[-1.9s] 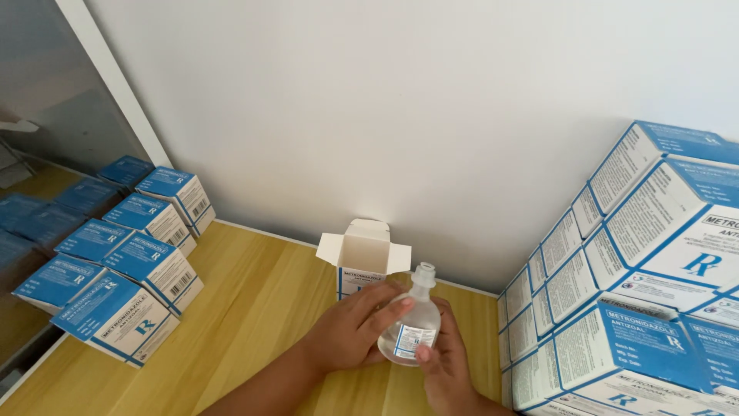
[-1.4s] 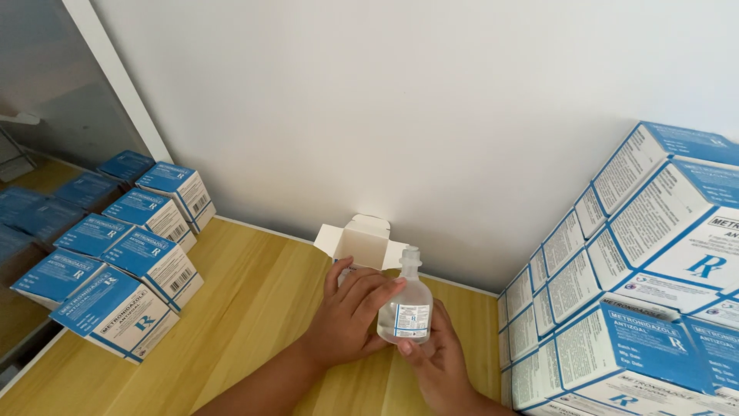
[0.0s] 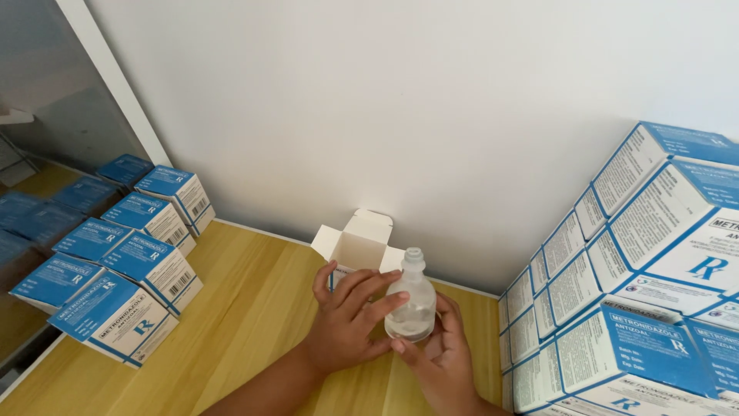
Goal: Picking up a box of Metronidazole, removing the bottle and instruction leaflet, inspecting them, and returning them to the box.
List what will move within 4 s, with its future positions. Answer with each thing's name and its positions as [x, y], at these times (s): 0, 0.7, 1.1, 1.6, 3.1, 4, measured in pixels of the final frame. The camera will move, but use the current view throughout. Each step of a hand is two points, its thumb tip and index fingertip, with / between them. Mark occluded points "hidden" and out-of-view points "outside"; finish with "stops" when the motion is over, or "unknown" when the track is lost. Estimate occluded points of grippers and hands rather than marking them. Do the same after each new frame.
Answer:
blue and white Metronidazole box: [358, 255] [358, 255] [358, 255] [358, 255] [358, 255] [343, 260]
clear plastic medicine bottle: [410, 302] [399, 299] [403, 318] [405, 312] [398, 297] [434, 309]
folded white instruction leaflet: [426, 276] [427, 275] [427, 277] [428, 278] [407, 316] [463, 326]
left hand: [407, 332]/[398, 289] [404, 330]/[398, 281] [406, 334]/[406, 301] [409, 341]/[392, 293] [401, 328]/[398, 284] [395, 326]/[370, 255]
right hand: [398, 340]/[424, 293] [402, 338]/[427, 293] [409, 348]/[416, 300] [400, 352]/[430, 301] [417, 333]/[434, 296] [412, 335]/[439, 288]

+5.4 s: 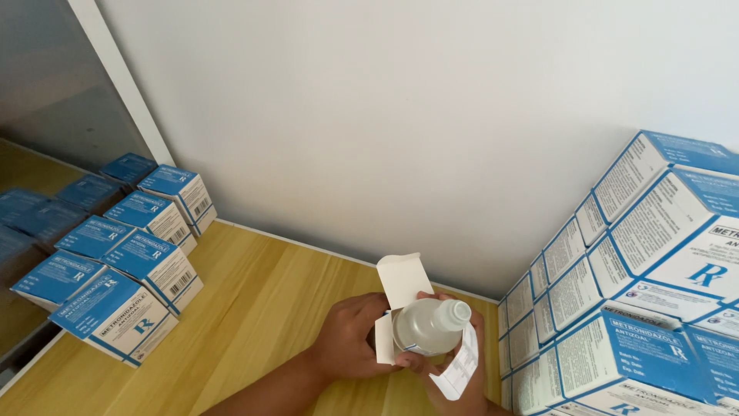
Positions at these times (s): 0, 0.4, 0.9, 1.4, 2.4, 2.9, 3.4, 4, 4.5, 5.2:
blue and white Metronidazole box: [398, 324] [397, 323] [396, 318] [397, 321] [390, 311] [386, 311] [383, 310] [378, 308] stops
clear plastic medicine bottle: [428, 326] [427, 327] [418, 323] [419, 328] [412, 317] [418, 344] [417, 335] [413, 327] [418, 321] [418, 321]
folded white instruction leaflet: [460, 364] [454, 367] [441, 358] [441, 364] [451, 363] [482, 386] [484, 393] [420, 375] [428, 341] [429, 343]
left hand: [411, 354]/[401, 304] [410, 355]/[404, 303] [405, 354]/[399, 299] [408, 349]/[400, 295] [401, 340]/[393, 292] [397, 359]/[404, 304] [391, 344]/[394, 299] [395, 341]/[393, 297] [400, 334]/[395, 295] [397, 326]/[392, 291]
right hand: [398, 359]/[446, 300] [399, 357]/[444, 299] [399, 349]/[437, 294] [408, 350]/[443, 299] [428, 332]/[440, 305] [468, 352]/[453, 332] [480, 384]/[454, 348] [429, 363]/[440, 308] [421, 340]/[449, 306] [400, 343]/[434, 298]

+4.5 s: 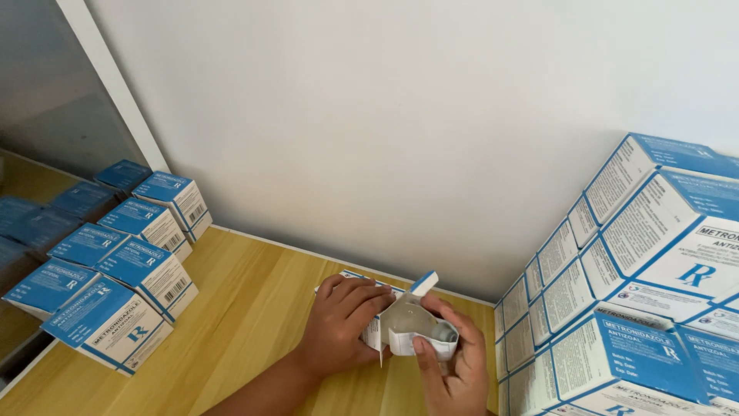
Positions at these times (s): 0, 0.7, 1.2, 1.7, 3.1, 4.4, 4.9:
blue and white Metronidazole box: [373, 310] [371, 310] [377, 313] [376, 313] [388, 321] [382, 296] [391, 301]
folded white instruction leaflet: [423, 343] [424, 345] [425, 350] [424, 344] [396, 328] [382, 286] [394, 286]
left hand: [395, 336]/[390, 298] [392, 328]/[387, 294] [397, 338]/[393, 302] [397, 335]/[394, 300] [404, 343]/[391, 292] [389, 308]/[343, 238] [385, 314]/[395, 279]
right hand: [417, 342]/[443, 308] [395, 346]/[429, 300] [394, 348]/[426, 311] [396, 341]/[427, 306] [400, 339]/[411, 321] [410, 339]/[440, 285] [396, 345]/[427, 287]

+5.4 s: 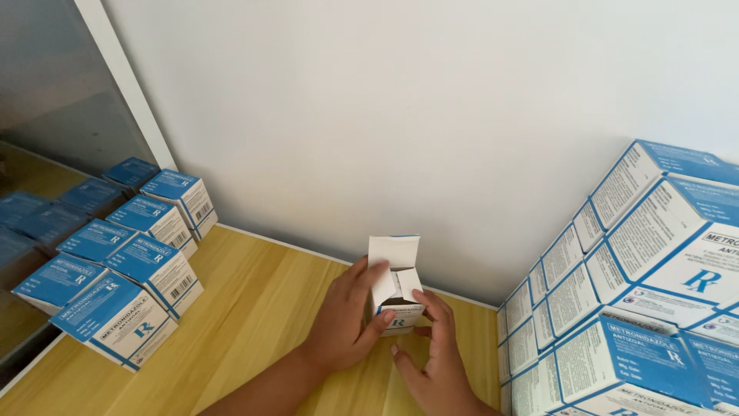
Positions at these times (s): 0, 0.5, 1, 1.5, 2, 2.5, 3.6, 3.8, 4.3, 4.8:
blue and white Metronidazole box: [396, 303] [392, 304] [390, 303] [394, 301] [392, 300] [392, 299] [396, 318] [397, 315] [395, 308] [398, 307]
left hand: [388, 310]/[384, 268] [375, 293]/[384, 283] [372, 291]/[353, 243] [381, 305]/[383, 275] [384, 305]/[382, 275] [386, 313]/[388, 282] [396, 319]/[382, 264] [397, 318]/[383, 270] [401, 361]/[381, 259] [405, 357]/[377, 249]
right hand: [397, 350]/[417, 293] [393, 352]/[415, 291] [389, 355]/[411, 292] [391, 356]/[419, 293] [397, 353]/[443, 290] [392, 365]/[403, 302] [381, 366]/[402, 294] [395, 365]/[402, 303] [399, 357]/[408, 301] [400, 364]/[416, 293]

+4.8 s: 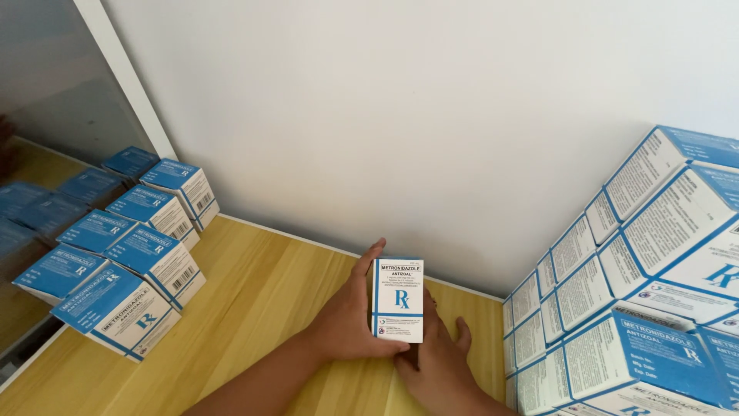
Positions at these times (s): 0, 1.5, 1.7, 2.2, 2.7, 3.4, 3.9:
left hand: [405, 351]/[378, 242] [400, 350]/[393, 267] [398, 358]/[394, 271] [392, 348]/[372, 249] [400, 345]/[388, 257] [400, 347]/[380, 254] [394, 357]/[376, 250]
right hand: [400, 358]/[417, 286] [389, 351]/[426, 290] [386, 352]/[428, 288] [390, 349]/[433, 281] [396, 348]/[430, 280] [396, 349]/[434, 286] [392, 353]/[420, 290]

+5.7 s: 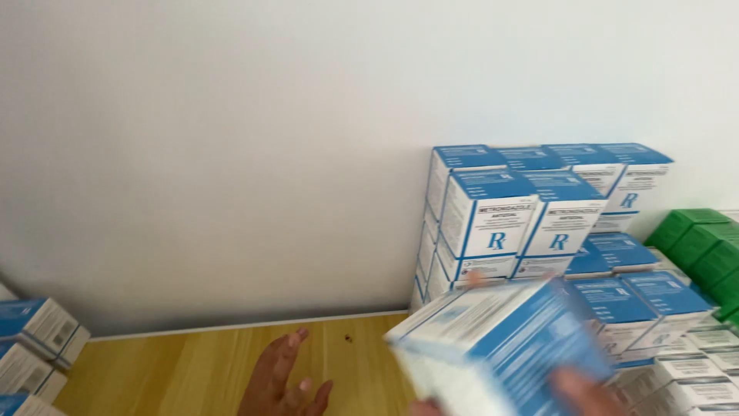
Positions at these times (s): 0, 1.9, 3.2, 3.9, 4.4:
blue and white Metronidazole box: outside outside [73, 397] [269, 385] [251, 387]
left hand: [331, 381]/[310, 376] [243, 311]/[163, 291] [119, 380]/[91, 354] [303, 408]/[295, 345] [307, 413]/[252, 312]

